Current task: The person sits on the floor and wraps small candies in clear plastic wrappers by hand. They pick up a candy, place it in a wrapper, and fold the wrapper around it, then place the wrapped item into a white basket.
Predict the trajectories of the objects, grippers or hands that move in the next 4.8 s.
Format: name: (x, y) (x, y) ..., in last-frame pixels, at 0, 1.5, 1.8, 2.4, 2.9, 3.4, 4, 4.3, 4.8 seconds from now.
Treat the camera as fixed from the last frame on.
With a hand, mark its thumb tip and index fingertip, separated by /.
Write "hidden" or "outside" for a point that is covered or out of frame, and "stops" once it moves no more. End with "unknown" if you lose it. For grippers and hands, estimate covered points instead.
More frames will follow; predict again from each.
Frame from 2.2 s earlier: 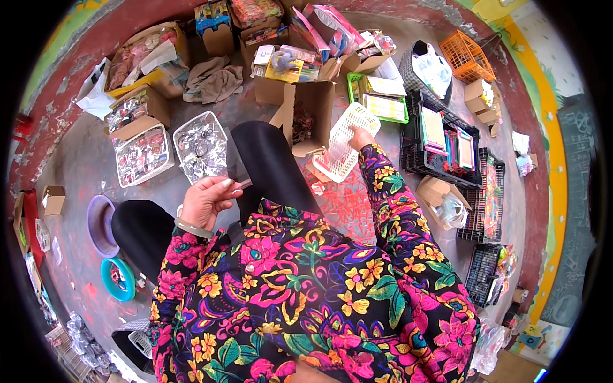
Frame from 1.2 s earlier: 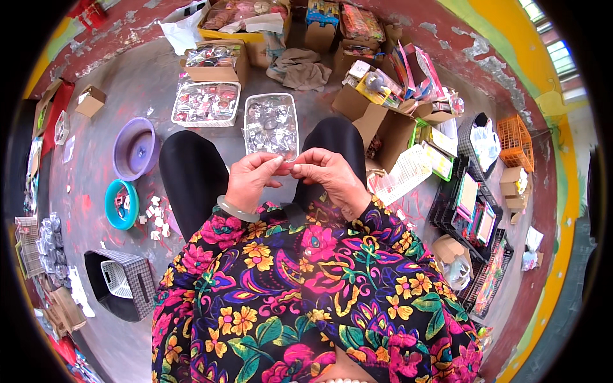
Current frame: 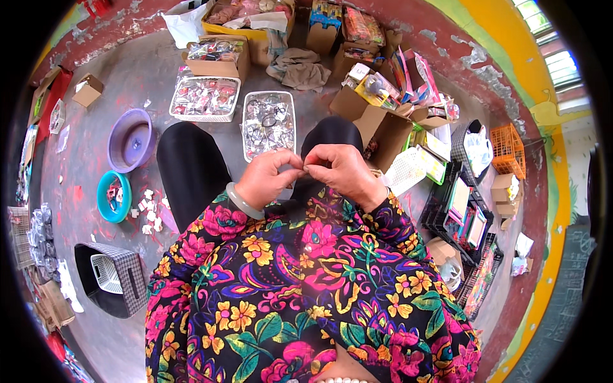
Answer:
clear plastic wrapper bag: (290, 182) (290, 171) (289, 173) (295, 170) (294, 174) (301, 161) (301, 177) (298, 180) (302, 162)
left hand: (301, 174)/(302, 167) (284, 154)/(290, 154) (285, 153)/(292, 152) (290, 158)/(297, 151) (288, 163)/(294, 152) (291, 162)/(304, 144) (302, 174)/(307, 168) (300, 166)/(307, 162) (296, 159)/(306, 152)
right hand: (311, 167)/(309, 164) (306, 170)/(309, 164) (302, 169)/(300, 162) (316, 153)/(320, 133) (313, 162)/(310, 155) (316, 140)/(308, 145) (322, 165)/(316, 158) (316, 160)/(319, 146) (312, 161)/(311, 147)

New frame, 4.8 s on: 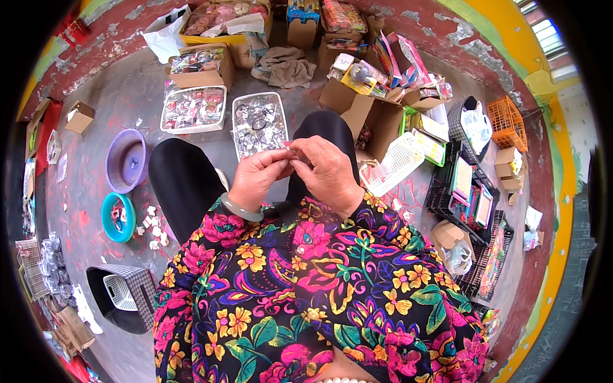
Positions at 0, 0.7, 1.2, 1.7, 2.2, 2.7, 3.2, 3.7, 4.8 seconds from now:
clear plastic wrapper bag: (288, 163) (286, 157) (286, 160) (286, 164) (288, 165) (269, 162) (247, 157) (251, 165) (254, 156)
left hand: (282, 160)/(292, 152) (280, 168)/(287, 163) (281, 177)/(288, 167) (291, 184)/(294, 165) (286, 178)/(291, 161) (267, 162)/(272, 156) (239, 155)/(242, 148) (245, 164)/(248, 160) (251, 159)/(254, 154)
right hand: (298, 161)/(295, 147) (299, 164)/(300, 159) (297, 176)/(296, 175) (298, 183)/(295, 176) (299, 183)/(294, 177) (291, 184)/(281, 166) (381, 132)/(377, 126) (354, 121)/(354, 124) (386, 125)/(389, 122)

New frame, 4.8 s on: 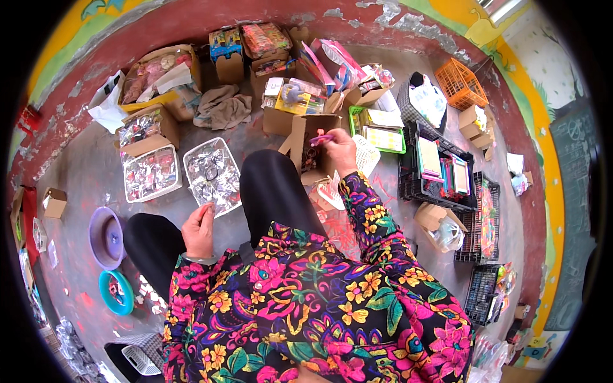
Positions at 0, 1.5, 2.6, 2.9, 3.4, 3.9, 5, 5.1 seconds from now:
clear plastic wrapper bag: (210, 208) (230, 223) (234, 233) (237, 232) (234, 231) (234, 232) (234, 228) (233, 227)
purple hair tie with red charm: (321, 140) (225, 206) (235, 212) (239, 204) (233, 206) (234, 208) (230, 213) (233, 216)
left hand: (208, 211)/(209, 205) (227, 212)/(233, 208) (226, 213)/(239, 206) (229, 213)/(241, 208) (235, 216)/(239, 206) (238, 218)/(241, 209) (232, 214)/(239, 204) (225, 211)/(236, 203)
right hand: (326, 137)/(328, 133) (230, 207)/(230, 202) (242, 207)/(242, 203) (243, 202)/(249, 199) (238, 204)/(242, 199) (234, 209)/(230, 199) (240, 205)/(231, 202) (239, 205)/(232, 203)

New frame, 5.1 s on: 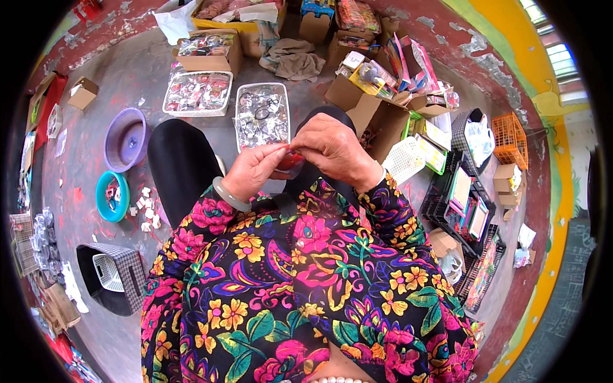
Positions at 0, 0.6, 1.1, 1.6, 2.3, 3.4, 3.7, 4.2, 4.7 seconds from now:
clear plastic wrapper bag: (284, 170) (277, 160) (276, 164) (273, 156) (277, 151) (275, 153) (281, 159) (284, 168) (285, 168)
purple hair tie with red charm: (288, 160) (278, 155) (278, 157) (277, 157) (283, 155) (271, 158) (282, 155) hidden hidden
left hand: (282, 152)/(293, 149) (262, 136)/(279, 136) (265, 137)/(284, 138) (247, 126)/(268, 124) (266, 142)/(276, 134) (266, 137)/(276, 134) (278, 145)/(289, 143) (284, 158)/(287, 157) (284, 162)/(288, 156)
right hand: (303, 150)/(297, 146) (304, 146)/(295, 131) (293, 158)/(288, 144) (288, 150)/(287, 145) (295, 143)/(294, 144) (296, 150)/(294, 142) (293, 151)/(287, 142) (293, 155)/(291, 150) (293, 158)/(293, 153)

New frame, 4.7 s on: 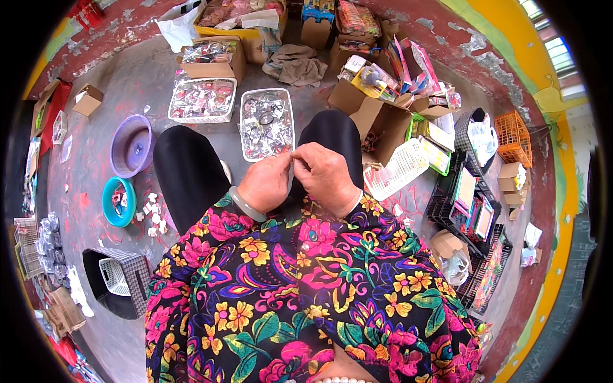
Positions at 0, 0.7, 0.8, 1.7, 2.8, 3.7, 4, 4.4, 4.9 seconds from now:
clear plastic wrapper bag: (290, 172) (291, 173) (290, 173) (292, 172) (294, 175) (291, 182) (288, 173) (284, 160) (285, 164)
red adhesive backing strip: hidden hidden hidden hidden hidden (307, 170) (326, 158) (404, 202) hidden
left hand: (288, 166)/(292, 161) (287, 166)/(289, 163) (288, 166)/(290, 163) (287, 167)/(294, 161) (293, 167)/(296, 166) (296, 170)/(301, 167) (281, 155)/(291, 157) (272, 152)/(282, 154) (271, 153)/(280, 155)
right hand: (298, 162)/(298, 157) (298, 161)/(299, 159) (298, 161)/(298, 158) (300, 161)/(299, 156) (303, 165)/(302, 161) (318, 160)/(315, 160) (349, 154)/(346, 153) (410, 197)/(407, 196) (393, 230)/(395, 228)

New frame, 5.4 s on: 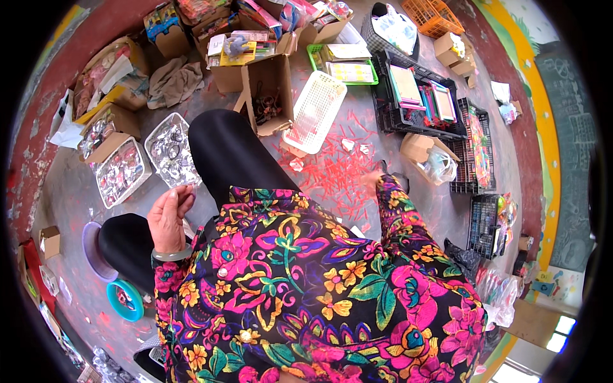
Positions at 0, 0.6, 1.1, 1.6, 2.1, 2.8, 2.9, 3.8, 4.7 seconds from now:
clear plastic wrapper bag: (189, 194) (185, 199) (190, 194) (188, 189) (193, 185) (201, 197) (200, 198) (190, 190) (196, 216)
purple hair tie with red charm: hidden (185, 204) (193, 202) (191, 194) (198, 194) (204, 202) (203, 202) (191, 194) hidden
left hand: (170, 194)/(180, 188) (163, 195)/(174, 189) (159, 190)/(173, 180) (163, 190)/(176, 179) (171, 187)/(176, 177) (172, 193)/(180, 180) (168, 194)/(177, 180) (175, 192)/(175, 179) (191, 219)/(191, 213)
right hand: (362, 165)/(358, 166) (356, 135)/(355, 143) (215, 173)/(212, 157) (193, 172)/(194, 171) (192, 172)/(194, 168) (203, 174)/(194, 177) (204, 175)/(195, 178) (192, 173)/(190, 174) (200, 210)/(190, 207)

